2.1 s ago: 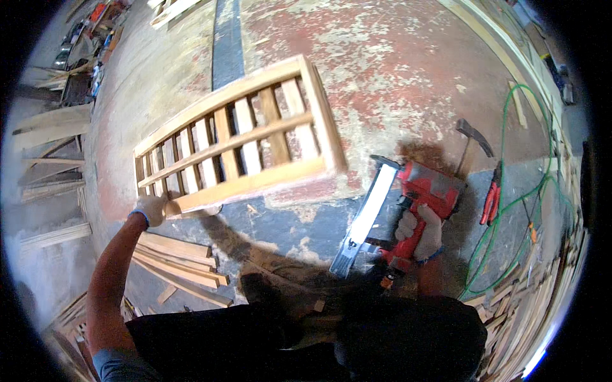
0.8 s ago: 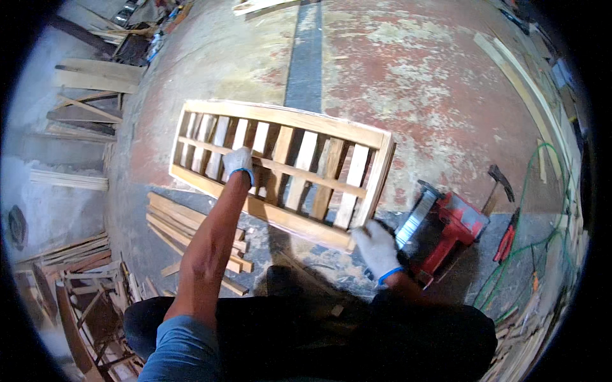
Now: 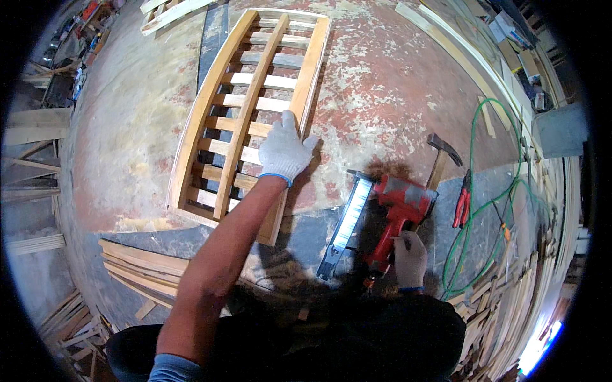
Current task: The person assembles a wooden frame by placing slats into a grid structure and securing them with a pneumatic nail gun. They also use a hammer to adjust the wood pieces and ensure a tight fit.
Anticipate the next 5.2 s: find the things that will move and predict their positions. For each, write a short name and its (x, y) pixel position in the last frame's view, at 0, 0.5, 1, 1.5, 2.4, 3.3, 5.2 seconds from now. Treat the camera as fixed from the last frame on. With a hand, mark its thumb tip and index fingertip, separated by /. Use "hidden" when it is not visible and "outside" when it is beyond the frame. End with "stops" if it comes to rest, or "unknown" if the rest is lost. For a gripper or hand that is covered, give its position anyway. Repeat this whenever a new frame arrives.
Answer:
slatted wooden frame: (247, 115) (228, 137) (228, 137) (231, 133) (222, 144) (210, 155) (234, 142)
red pneumatic nail gun: (392, 218) (396, 214) (389, 166) (375, 161) (350, 183) (328, 207) (339, 223)
left hand: (310, 136)/(283, 114) (248, 207)/(232, 170) (259, 192)/(235, 187) (260, 193)/(236, 192) (259, 191)/(237, 188) (225, 237)/(206, 227) (256, 239)/(235, 228)
right hand: (393, 240)/(395, 238) (394, 214)/(389, 221) (387, 162)/(383, 171) (374, 152)/(365, 157) (354, 175)/(334, 179) (334, 199)/(321, 207) (345, 216)/(345, 234)

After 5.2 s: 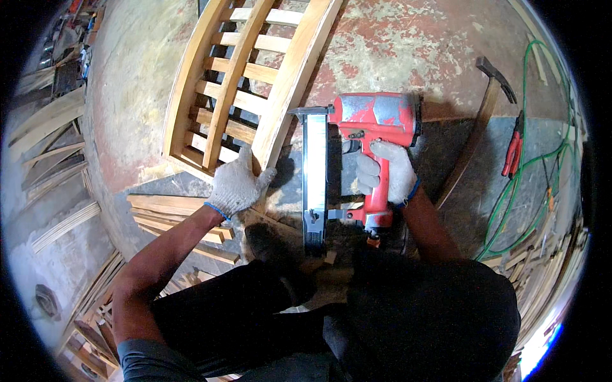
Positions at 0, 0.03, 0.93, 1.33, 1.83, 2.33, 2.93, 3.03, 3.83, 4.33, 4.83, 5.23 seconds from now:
slatted wooden frame: (237, 65) (237, 66) (253, 25) (253, 27) (251, 28) (250, 28) (254, 6) (257, 6) (211, 92) (181, 150) (198, 143) (163, 128)
red pneumatic nail gun: (368, 151) (368, 151) (387, 144) (373, 151) (372, 153) (371, 154) (395, 141) (400, 139) (397, 149) stops
left hand: (272, 171)/(249, 161) (271, 172)/(248, 160) (296, 121)/(266, 116) (282, 150)/(260, 143) (280, 148)/(262, 146) (282, 147)/(261, 144) (289, 130)/(263, 114) (300, 110)/(271, 91) (194, 237)/(188, 212) (193, 254)/(189, 228) (166, 265)/(158, 248) (141, 210)/(138, 209)
right hand: (376, 142)/(376, 165) (376, 142)/(375, 164) (398, 129)/(387, 144) (382, 141)/(378, 158) (380, 140)/(390, 164) (378, 138)/(381, 161) (403, 147)/(390, 148) (409, 144)/(398, 143) (348, 115)/(359, 81) (262, 102)/(277, 80) (261, 95)/(282, 86) (167, 32)/(221, 9)

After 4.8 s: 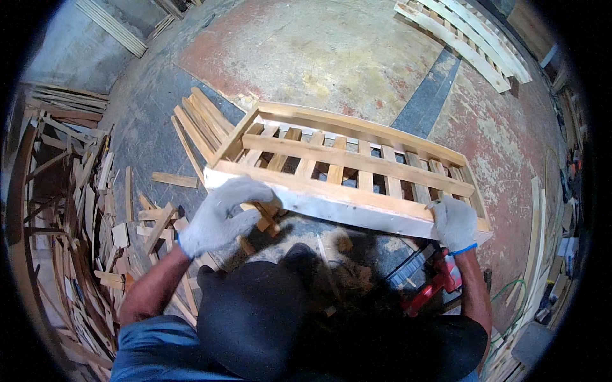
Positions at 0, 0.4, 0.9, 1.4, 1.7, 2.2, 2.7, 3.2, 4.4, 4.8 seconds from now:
slatted wooden frame: (356, 164) (356, 129) (356, 127) (374, 149) (373, 145) (352, 124) (353, 127) (370, 140) (371, 134) (371, 134)
left hand: (259, 216)/(270, 195) (238, 128)/(224, 118) (262, 103)/(253, 97) (295, 122)/(286, 110) (298, 112)/(285, 99) (278, 100)/(262, 85) (289, 104)/(271, 87) (309, 115)/(289, 100) (348, 177)/(344, 172) (384, 269)/(382, 266)
right hand: (435, 206)/(440, 211) (462, 136)/(468, 154) (468, 132)/(471, 152) (523, 211)/(514, 211) (462, 241)/(463, 235) (445, 228)/(443, 230) unknown

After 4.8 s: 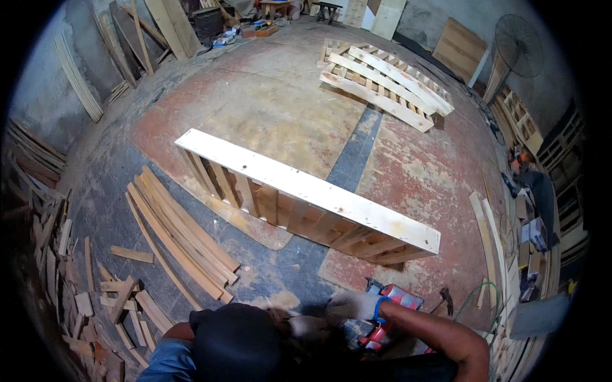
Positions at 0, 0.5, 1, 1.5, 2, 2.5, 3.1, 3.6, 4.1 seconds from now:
slatted wooden frame: (301, 202) (301, 202) (310, 211) (315, 208) (313, 218) (302, 223) (306, 227) (284, 253) (274, 249)
left hand: (335, 316)/(334, 314) (279, 251)/(274, 252) (242, 200)/(233, 193) (236, 194)/(239, 192) (258, 209)/(254, 205) (258, 201)/(249, 211) (237, 229)/(231, 222) (234, 256)/(245, 253) (225, 243)/(224, 238)
right hand: (330, 313)/(329, 315) (377, 285)/(381, 290) (401, 263)/(395, 261) (403, 253)/(392, 250) (409, 258)/(398, 258) (405, 266)/(398, 266) (408, 270)/(399, 271) (348, 319)/(339, 320) (320, 333)/(310, 333)

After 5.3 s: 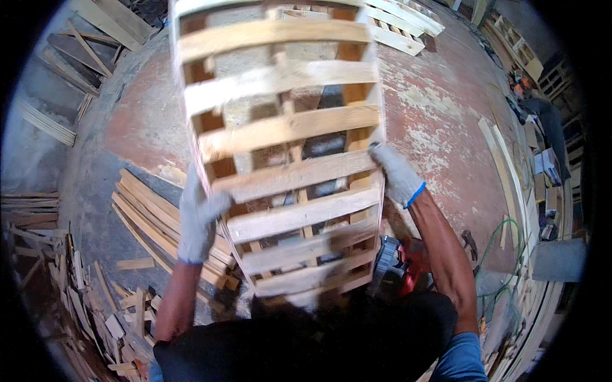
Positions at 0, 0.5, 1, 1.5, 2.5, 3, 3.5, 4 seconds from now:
slatted wooden frame: (287, 138) (348, 171) (363, 192) outside stops
claw hammer with wooden handle: (468, 246) (468, 246) (468, 246) (468, 246) (468, 246) (453, 267) (463, 274) (504, 232)
left hand: (230, 196)/(212, 158) (265, 118)/(256, 101) (244, 184)/(238, 178) (260, 185)/(247, 169) (238, 174)/(231, 161) (308, 193)/(309, 180) (391, 207)/(394, 194) (434, 226)/(440, 200)
right hand: (367, 146)/(357, 144) (419, 190)/(409, 185) (424, 222)/(409, 216) outside (406, 267)/(402, 269) (409, 286)/(416, 293) (414, 303)/(412, 306) (486, 244)/(485, 246)

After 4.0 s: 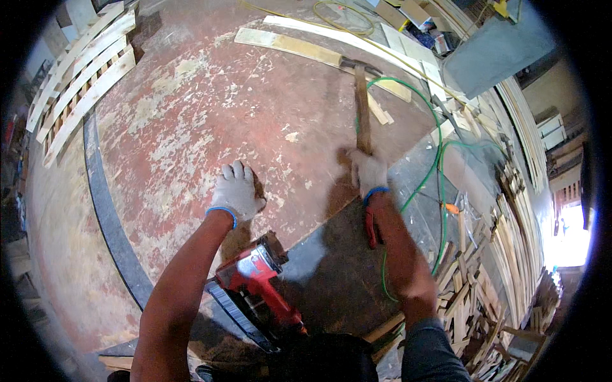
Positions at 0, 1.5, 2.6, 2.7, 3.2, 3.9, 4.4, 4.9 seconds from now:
claw hammer with wooden handle: (362, 115) (298, 143) (406, 152) (406, 152) (406, 152) (399, 159) (431, 141) (341, 181)
white curved wooden strip: (344, 38) (278, 106) (268, 125) (268, 132) (291, 151) (158, 213) (175, 260) (161, 256)
yellowish flat wooden strip: (325, 55) (268, 132) (245, 147) (246, 155) (258, 178) stops
short wooden offcut: (378, 109) (349, 162) hidden hidden (297, 266) stops
left hand: (261, 202)/(244, 169) (256, 203)/(239, 169) (261, 205)/(245, 175) (259, 203)/(242, 175) (253, 192)/(245, 183) (153, 264)/(149, 243) (159, 293)/(148, 272) (155, 275)/(151, 260)
right hand: (353, 148)/(355, 151) (294, 212)/(297, 210) (308, 139)/(328, 134) (306, 158)/(327, 149) (311, 194)/(314, 186) (363, 198)/(376, 198) (397, 166)/(400, 173) (367, 260)/(361, 252)

